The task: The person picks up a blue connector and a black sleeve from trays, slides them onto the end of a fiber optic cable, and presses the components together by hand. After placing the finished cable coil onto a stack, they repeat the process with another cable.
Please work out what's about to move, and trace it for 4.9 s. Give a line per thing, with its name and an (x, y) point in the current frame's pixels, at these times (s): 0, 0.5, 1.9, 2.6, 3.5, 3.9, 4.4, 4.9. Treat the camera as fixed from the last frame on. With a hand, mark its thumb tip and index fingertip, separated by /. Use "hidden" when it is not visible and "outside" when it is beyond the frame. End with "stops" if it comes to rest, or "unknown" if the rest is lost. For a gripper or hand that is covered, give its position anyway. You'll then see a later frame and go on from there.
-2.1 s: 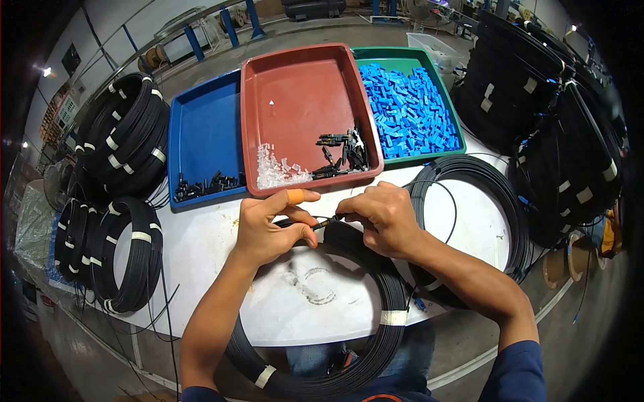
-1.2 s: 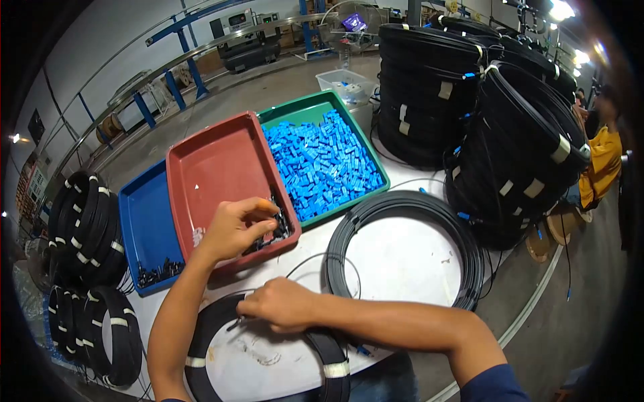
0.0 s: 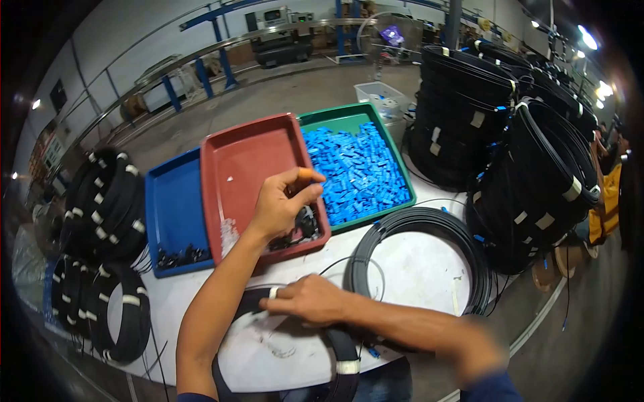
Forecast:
black cable coil with tape bands: (284, 354) (273, 365) (269, 361) (268, 362) (268, 362) (266, 362) (267, 361) (261, 364)
small blue connector: hidden (245, 274) (248, 273) (252, 282) (261, 285) (264, 298) (267, 295) (261, 296)
left hand: (318, 189)/(318, 180) (250, 279)/(241, 272) (252, 274)/(247, 247) (248, 281)/(248, 249) (267, 292)/(252, 254) (269, 304)/(258, 256) (272, 299)/(268, 271) (273, 300)/(269, 289)
right hand: (294, 314)/(262, 301) (291, 299)/(265, 293) (293, 277)/(283, 268) (292, 280)/(286, 274) (287, 276)/(289, 273) (294, 291)/(292, 290) (290, 289)/(293, 286) (288, 296)/(281, 287)

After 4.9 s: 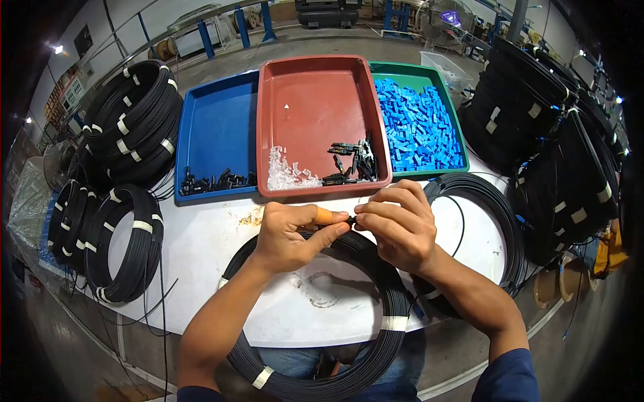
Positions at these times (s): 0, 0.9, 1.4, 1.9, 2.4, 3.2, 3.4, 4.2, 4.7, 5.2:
left hand: (344, 230)/(343, 216) (346, 233)/(347, 226) (347, 234)/(347, 224) (350, 238)/(350, 229) (349, 239)/(351, 226) (346, 242)/(354, 229) (344, 241)/(356, 230) (339, 241)/(347, 230) stops
right hand: (365, 226)/(365, 212) (359, 229)/(357, 221) (370, 227)/(367, 221) (365, 231)/(365, 221) (367, 228)/(364, 218) (370, 235)/(367, 226) (362, 236)/(360, 223) (369, 232)/(364, 224) stops

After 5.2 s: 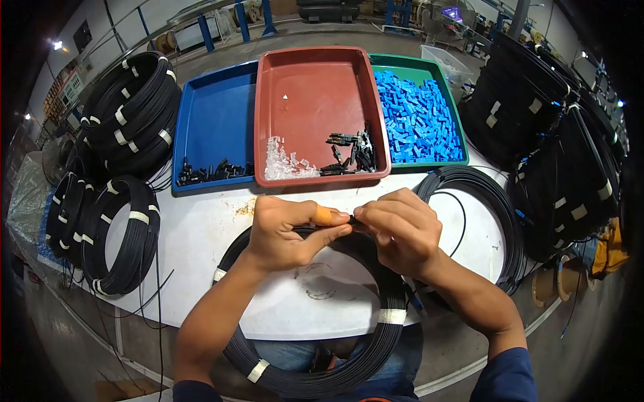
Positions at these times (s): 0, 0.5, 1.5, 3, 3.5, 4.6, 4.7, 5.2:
left hand: (344, 231)/(343, 219) (343, 229)/(340, 224) (332, 231)/(352, 225) (345, 219)/(346, 203) (341, 220)/(345, 213) (347, 227)/(348, 223) (343, 226)/(347, 225) (346, 229)/(346, 228)

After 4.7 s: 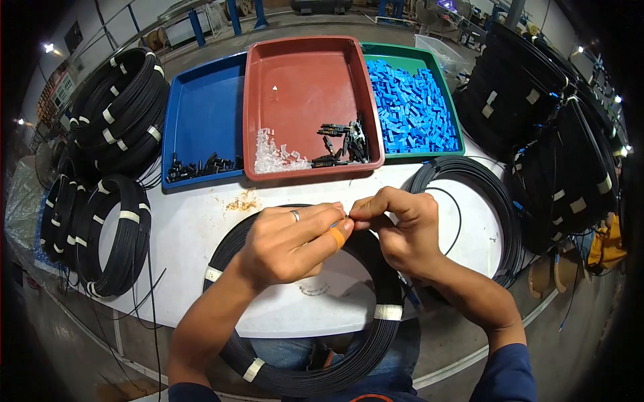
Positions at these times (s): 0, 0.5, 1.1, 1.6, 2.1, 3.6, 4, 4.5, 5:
black cable coil with tape bands: (305, 299) (305, 299) (305, 299) (305, 299) (302, 298) hidden (398, 270) (457, 242) (459, 233)
left hand: (335, 220)/(338, 219) (338, 224)/(337, 223) (335, 228)/(344, 224) (334, 219)/(337, 210) (225, 191)/(221, 187) unknown
right hand: (358, 223)/(356, 215) (363, 216)/(360, 210) (362, 221)/(363, 214) (360, 219)/(359, 210) (375, 210)/(373, 174) unknown

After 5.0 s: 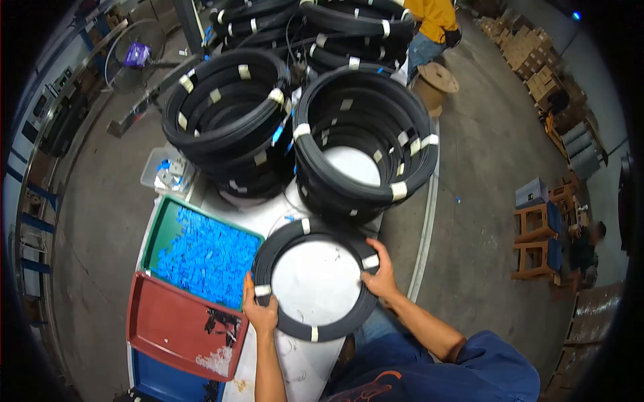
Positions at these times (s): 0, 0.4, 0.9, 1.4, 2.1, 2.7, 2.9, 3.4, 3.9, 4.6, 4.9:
black cable coil with tape bands: (315, 278) (314, 281) (315, 281) (319, 276) (309, 289) stops
black cable coil with tape bands: outside outside outside outside outside outside outside outside outside (289, 396) (288, 398)
left hand: (271, 298)/(248, 273) (272, 296)/(246, 269) (272, 293)/(248, 270) (272, 291)/(249, 271) (276, 394)/(265, 389) outside outside outside outside outside outside
right hand: (365, 272)/(368, 241) (360, 274)/(368, 242) (359, 266)/(367, 239) (360, 267)/(368, 237) (293, 377)/(286, 370) outside outside outside (316, 387)/(305, 392) outside (268, 397)/(243, 396)

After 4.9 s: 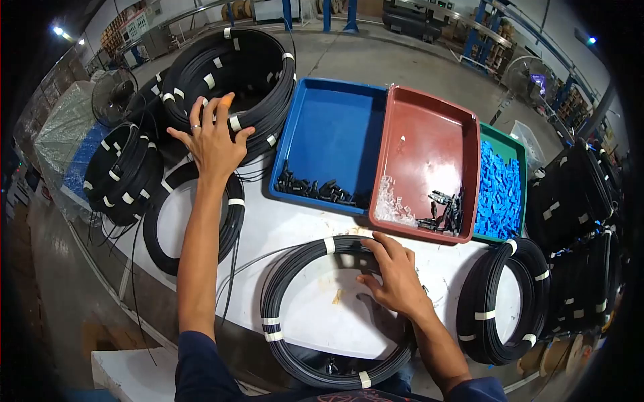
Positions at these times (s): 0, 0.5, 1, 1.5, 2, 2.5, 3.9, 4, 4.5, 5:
black cable coil with tape bands: (339, 311) (342, 312) (349, 308) (356, 315) (361, 328) (358, 323) (367, 312) (367, 311) (355, 298) (355, 298)
left hand: (246, 131)/(231, 99) (250, 134)/(235, 100) (258, 285)/(241, 256) (257, 359)/(248, 349) (321, 338)/(321, 331) (295, 329)/(254, 298) (346, 269)/(348, 254) (347, 273)/(349, 254) (151, 123)/(163, 127) (160, 118)/(182, 111)
right hand: (361, 281)/(366, 241) (380, 261)/(368, 232) (398, 261)/(386, 233) (413, 276)/(410, 249) (416, 289)/(423, 257) (352, 244)/(350, 226) (329, 221)/(324, 213) (328, 222)/(322, 213) (294, 75)/(304, 77) (266, 84)/(291, 65)

